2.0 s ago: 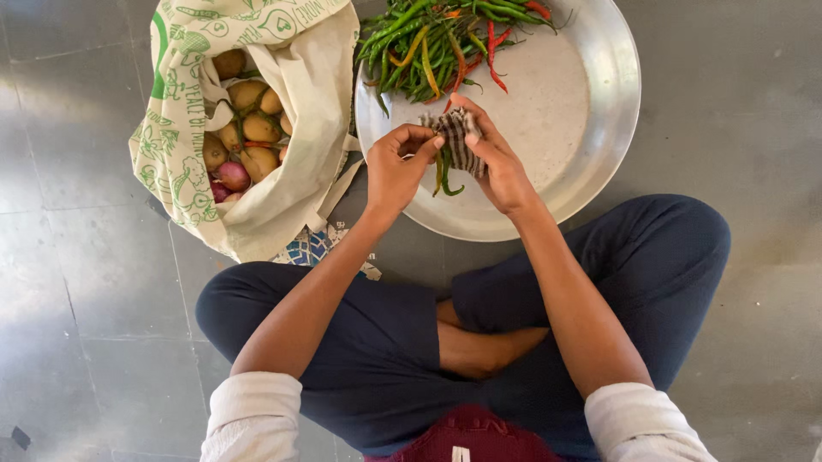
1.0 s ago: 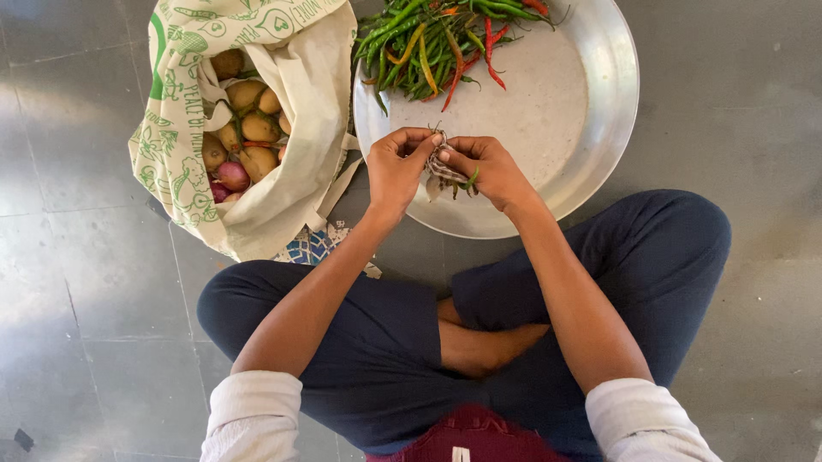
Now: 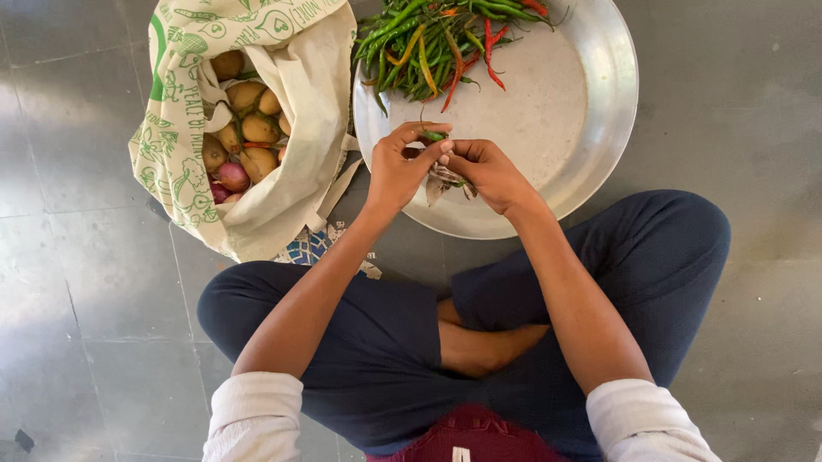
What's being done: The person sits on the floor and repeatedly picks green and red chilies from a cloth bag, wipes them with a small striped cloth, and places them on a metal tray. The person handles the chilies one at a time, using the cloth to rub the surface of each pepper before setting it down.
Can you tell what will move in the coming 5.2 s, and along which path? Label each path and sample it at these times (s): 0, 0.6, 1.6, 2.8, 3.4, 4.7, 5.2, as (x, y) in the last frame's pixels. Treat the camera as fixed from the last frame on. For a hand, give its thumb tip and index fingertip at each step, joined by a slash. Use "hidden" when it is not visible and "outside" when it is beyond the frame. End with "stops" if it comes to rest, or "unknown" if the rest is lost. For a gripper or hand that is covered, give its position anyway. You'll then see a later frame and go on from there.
small striped cloth: (444, 180) (441, 174) (466, 133) (444, 152) (447, 154) (441, 171) (436, 167)
long curved green chilies: (434, 140) (417, 135) (443, 163) (449, 168) (451, 167) (433, 143) (413, 128)
left hand: (447, 143)/(446, 128) (428, 135)/(429, 121) (447, 150)/(448, 142) (435, 160)/(424, 140) (434, 150)/(428, 151) (430, 142)/(430, 128) (409, 126)/(406, 115)
right hand: (444, 154)/(434, 161) (439, 159)/(428, 165) (492, 110)/(458, 125) (445, 153)/(440, 151) (445, 155)/(441, 148) (437, 163)/(427, 161) (435, 164)/(425, 166)

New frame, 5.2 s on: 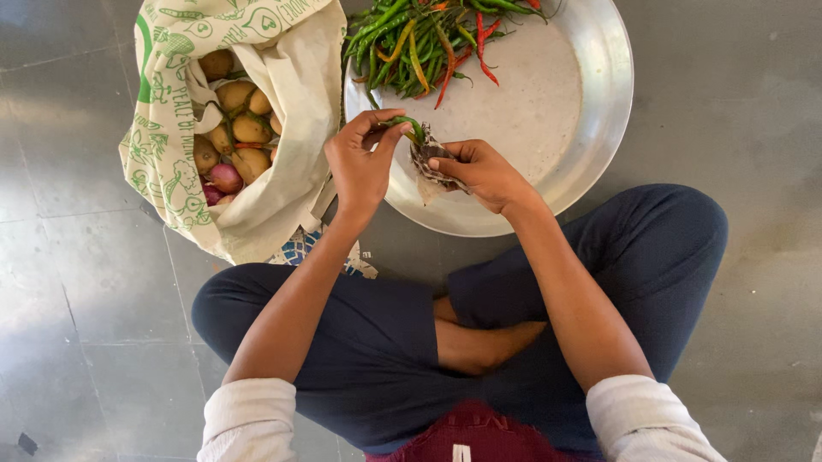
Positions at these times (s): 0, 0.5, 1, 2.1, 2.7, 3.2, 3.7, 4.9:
small striped cloth: (433, 164) (433, 157) (432, 148) (434, 138) (470, 115) (471, 117) (468, 114) (464, 117)
long curved green chilies: (408, 126) (375, 106) (447, 116) hidden hidden hidden hidden hidden
left hand: (404, 123)/(401, 113) (359, 104)/(351, 92) (426, 103)/(430, 91) outside (234, 130)/(235, 122) (306, 151)/(309, 137) (241, 136)/(217, 136) (251, 108)/(245, 102)
right hand: (432, 161)/(422, 164) (432, 160)/(424, 161) (431, 143)/(423, 143) (433, 138)/(425, 135) (498, 91)/(459, 99) (508, 91)/(456, 95) (505, 91)/(455, 94) (501, 93)/(454, 99)

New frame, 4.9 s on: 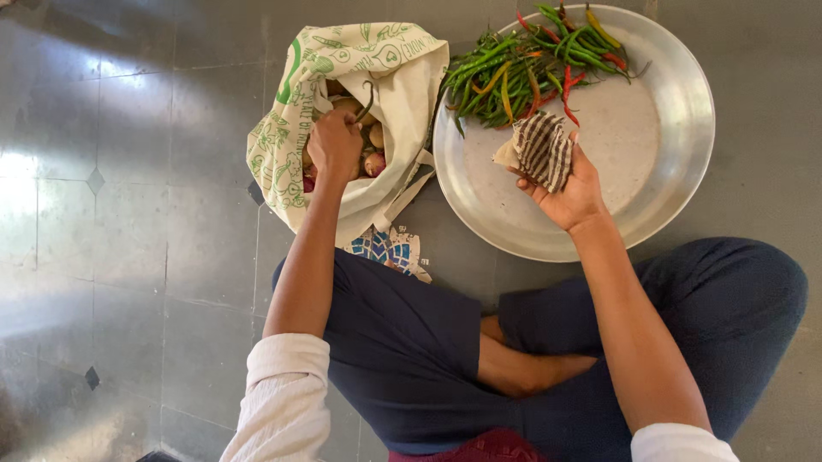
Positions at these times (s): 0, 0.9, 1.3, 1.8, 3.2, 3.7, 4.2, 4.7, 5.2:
small striped cloth: (539, 150) (541, 149) (542, 150) (549, 150) (529, 154) (526, 154) (520, 158) (539, 157) (533, 156)
pair of slim green chilies: hidden hidden hidden hidden (503, 163) (494, 157) (495, 161) (495, 151) (494, 146)
left hand: (356, 123)/(352, 118) (342, 133)/(342, 128) (339, 137)/(349, 127) (341, 139)/(344, 132) (492, 180)/(498, 173) (483, 172)/(495, 176) (490, 180)/(495, 184) (485, 168)/(493, 170) (480, 162)/(480, 158)
right hand: (578, 132)/(532, 133) (580, 133)/(535, 134) (582, 132)/(535, 134) (587, 131)/(540, 132) (533, 154)/(523, 153) (529, 155)/(517, 156) (531, 150)/(515, 160) (556, 155)/(531, 150) (546, 158)/(523, 150)

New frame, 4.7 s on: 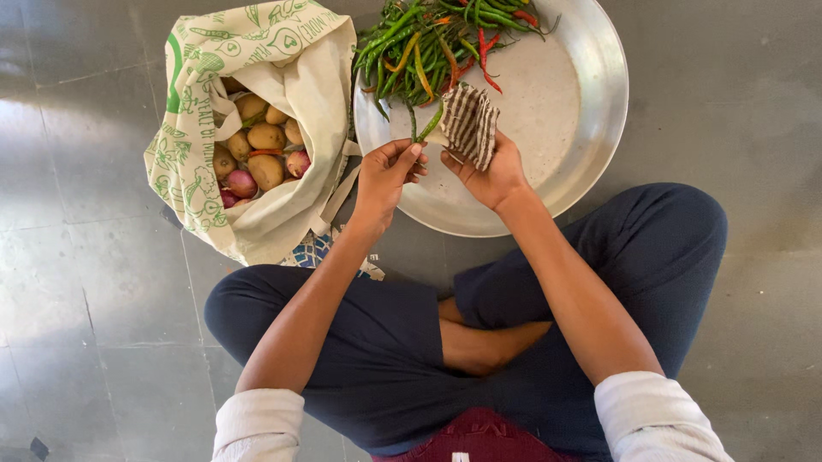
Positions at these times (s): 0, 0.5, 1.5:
small striped cloth: (469, 124) (462, 124) (443, 144)
left hand: (416, 146)/(424, 146) (408, 140)/(408, 135) (426, 159)/(426, 158)
right hand: (485, 120)/(460, 119) (476, 125)/(452, 119) (441, 141)/(432, 146)

